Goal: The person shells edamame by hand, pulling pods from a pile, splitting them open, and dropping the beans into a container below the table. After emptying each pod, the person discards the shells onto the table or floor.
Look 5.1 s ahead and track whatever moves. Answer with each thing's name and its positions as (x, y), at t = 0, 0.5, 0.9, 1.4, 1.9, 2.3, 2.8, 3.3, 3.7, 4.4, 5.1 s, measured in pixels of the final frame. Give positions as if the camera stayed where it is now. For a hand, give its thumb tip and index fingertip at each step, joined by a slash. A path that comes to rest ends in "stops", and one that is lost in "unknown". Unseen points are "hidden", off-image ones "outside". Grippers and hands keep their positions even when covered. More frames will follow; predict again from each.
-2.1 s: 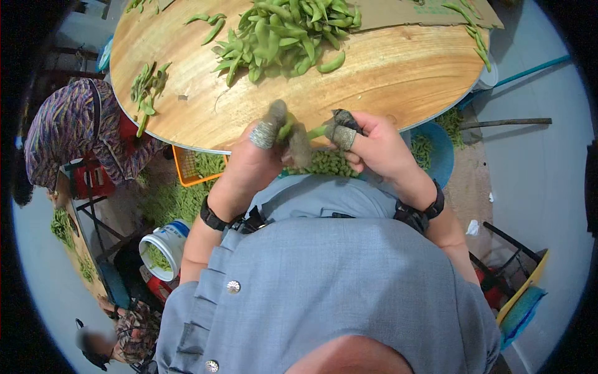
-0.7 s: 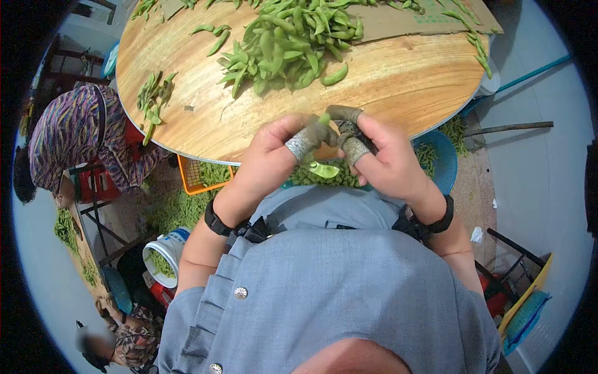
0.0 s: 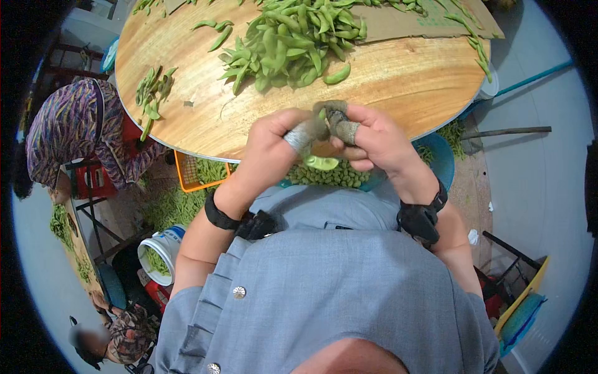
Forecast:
split edamame shell: (322, 163) (324, 168) (333, 171) (336, 175) (330, 185) (253, 177) hidden hidden hidden hidden hidden
green edamame pod: (322, 117) (340, 129) (336, 132) (337, 132) (334, 144) (237, 148) hidden hidden hidden hidden hidden
curved edamame pod: (338, 76) (338, 76) (338, 76) (338, 76) (338, 76) (338, 76) (329, 90) (322, 120) (327, 126) (331, 126) (325, 135)
left hand: (313, 131)/(317, 124) (327, 130)/(340, 135) (330, 145)/(328, 141) (327, 147)/(326, 142) (324, 159)/(319, 158) (237, 149)/(239, 136) (239, 141)/(239, 129) (311, 139)/(321, 139) (318, 146)/(318, 136) (314, 143)/(317, 134) (314, 142)/(326, 154)
right hand: (341, 131)/(320, 117) (351, 136)/(337, 123) (346, 133)/(339, 130) (349, 141)/(342, 133) (350, 154)/(344, 142) (338, 140)/(342, 128) (327, 113)/(334, 99) (348, 147)/(326, 113) (345, 141)/(324, 117) (351, 146)/(330, 125) (349, 152)/(337, 145)

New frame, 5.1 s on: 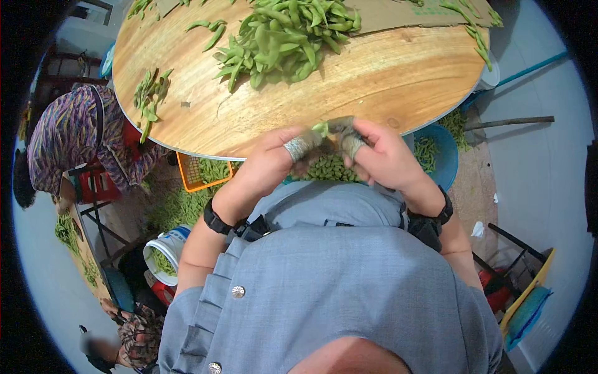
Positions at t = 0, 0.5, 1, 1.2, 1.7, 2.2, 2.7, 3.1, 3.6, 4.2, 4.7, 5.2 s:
curved edamame pod: (321, 129) (316, 145) (318, 138) (308, 130) (313, 132) (299, 114) (315, 116) (321, 124) (318, 138) (322, 132) (234, 138) hidden
left hand: (310, 137)/(323, 149) (304, 142)/(322, 158) (304, 158)/(313, 149) (302, 152)/(308, 139) (305, 146)/(309, 128) (300, 129)/(308, 122) (309, 137)/(317, 129) (310, 140)/(316, 133) (303, 136)/(311, 147) (309, 143)/(314, 145) (231, 155)/(229, 133) (236, 138)/(241, 122)
right hand: (346, 146)/(334, 138) (336, 148)/(328, 141) (333, 144)/(337, 128) (334, 153)/(338, 138) (336, 124)/(329, 131) (339, 139)/(325, 125) (343, 145)/(318, 120) (338, 141)/(316, 120) (338, 134)/(321, 132) (338, 136)/(332, 126) (331, 150)/(334, 139) (321, 103)/(330, 104)

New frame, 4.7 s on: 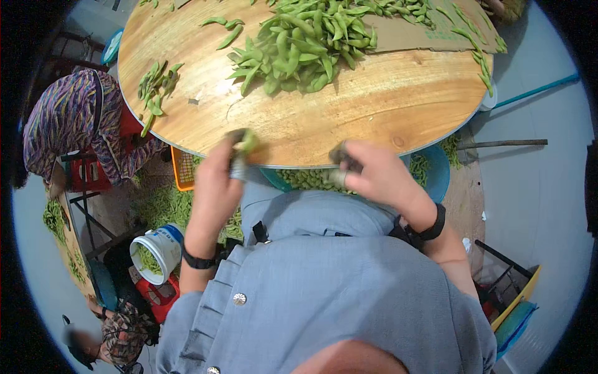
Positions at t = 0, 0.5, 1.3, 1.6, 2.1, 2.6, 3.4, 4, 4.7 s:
green edamame pod: hidden (334, 94) (324, 129) (324, 135) (324, 123) (328, 132) (332, 143) (334, 177) (293, 138)
left hand: (241, 160)/(242, 137) (251, 144)/(257, 128) (313, 149)/(322, 136) (307, 149)/(314, 138) (306, 138)/(304, 134) (317, 145)/(307, 145) (322, 156)/(322, 153) (322, 192)/(338, 186) (317, 146)/(320, 137)
right hand: (342, 164)/(345, 154) (336, 118)/(343, 119) (351, 157)/(329, 126) (341, 150)/(319, 127) (340, 142)/(317, 120) (343, 149)/(331, 144) (354, 165)/(334, 157) (344, 179)/(348, 169) (341, 95)/(349, 83)

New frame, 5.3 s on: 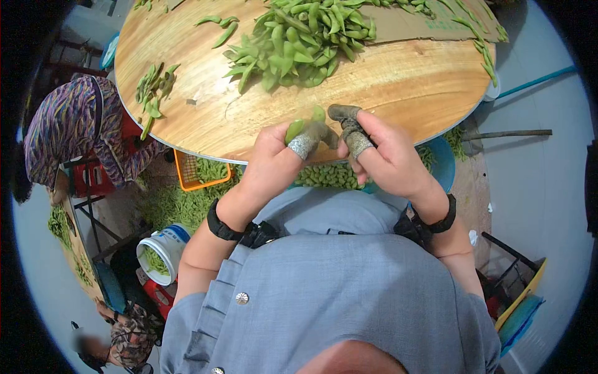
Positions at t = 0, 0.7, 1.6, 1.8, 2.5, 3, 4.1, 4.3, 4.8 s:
green edamame pod: (295, 130) (295, 133) (298, 140) (318, 156) (279, 146) (280, 126) hidden hidden hidden
green edamame pod: (319, 115) (329, 135) (331, 130) (334, 145) (303, 142) (298, 126) hidden hidden hidden
green edamame pod: hidden hidden hidden hidden hidden hidden (309, 82) (325, 98) (323, 92)
left hand: (317, 134)/(327, 134) (315, 139)/(330, 151) (324, 147)/(330, 152) (321, 157)/(330, 149) (299, 155)/(308, 144) (297, 133)/(306, 127) (251, 131)/(251, 114) (304, 119)/(310, 105) (316, 114)/(323, 103)
right hand: (359, 145)/(336, 116) (343, 145)/(320, 131) (355, 122)/(349, 118) (351, 137)/(349, 126) (331, 159)/(323, 150) (342, 139)/(341, 122) (320, 86)/(330, 81) (341, 92)/(349, 89) (341, 103)/(333, 97)

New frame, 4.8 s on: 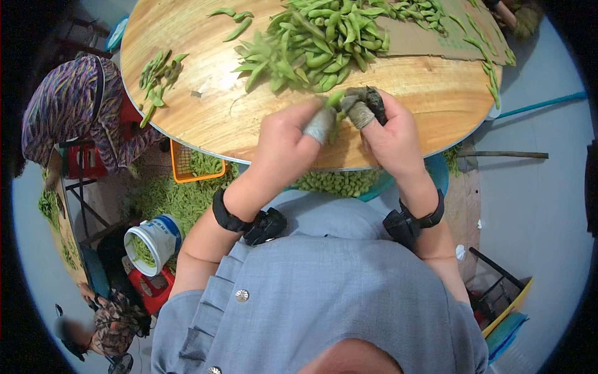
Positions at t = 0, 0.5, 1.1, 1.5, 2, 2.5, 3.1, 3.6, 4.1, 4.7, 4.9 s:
green edamame pod: (335, 100) (327, 115) (330, 139) (333, 138) (338, 163) (298, 164) hidden hidden hidden hidden hidden
long edamame pod: hidden hidden (345, 124) (345, 124) (345, 124) (345, 124) (314, 157) (326, 129) (333, 152) stops
left hand: (325, 122)/(332, 111) (317, 129)/(325, 125) (314, 145)/(321, 143) (312, 148)/(313, 143) (331, 186)/(333, 181) (290, 186)/(298, 169) (290, 156)/(304, 150) (319, 151)/(325, 144) (312, 165)/(323, 156) (312, 156)/(323, 154) (315, 164)/(329, 162)
right hand: (351, 113)/(343, 106) (355, 142)/(341, 122) (354, 159)/(330, 128) (350, 161)/(330, 135) (354, 167)/(347, 150) (348, 184)/(349, 168) (349, 155)/(339, 138) (350, 160)/(331, 145) (349, 165)/(323, 144) (350, 169)/(334, 153) (351, 162)/(348, 141)

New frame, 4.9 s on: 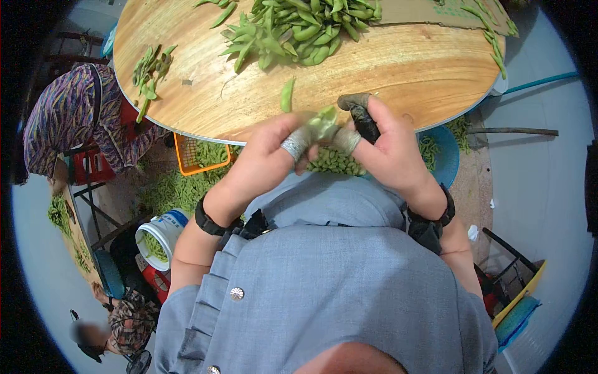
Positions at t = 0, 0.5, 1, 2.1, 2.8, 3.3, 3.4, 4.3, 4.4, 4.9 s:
long edamame pod: (323, 123) (304, 150) hidden hidden hidden hidden hidden hidden hidden hidden
short edamame pod: (287, 94) (287, 94) (277, 111) (306, 106) (318, 102) (330, 123) (327, 128) hidden hidden hidden
green edamame pod: hidden hidden hidden hidden hidden hidden hidden (289, 73) (303, 90) (292, 99)
left hand: (309, 138)/(324, 135) (281, 168)/(299, 151) (199, 141)/(192, 115) (298, 124)/(308, 118) (312, 120)/(303, 113) (311, 135)/(321, 127) (307, 143)/(318, 129) (249, 117)/(253, 99) (284, 106)/(291, 92) (289, 120)/(301, 114)
right hand: (347, 133)/(343, 110) (342, 157)/(344, 138) (292, 124)/(296, 109) (335, 129)/(312, 102) (337, 126)/(316, 110) (353, 131)/(340, 114) (347, 132)/(344, 119) (306, 87)/(313, 74) (313, 109)/(320, 95) (334, 124)/(311, 99)

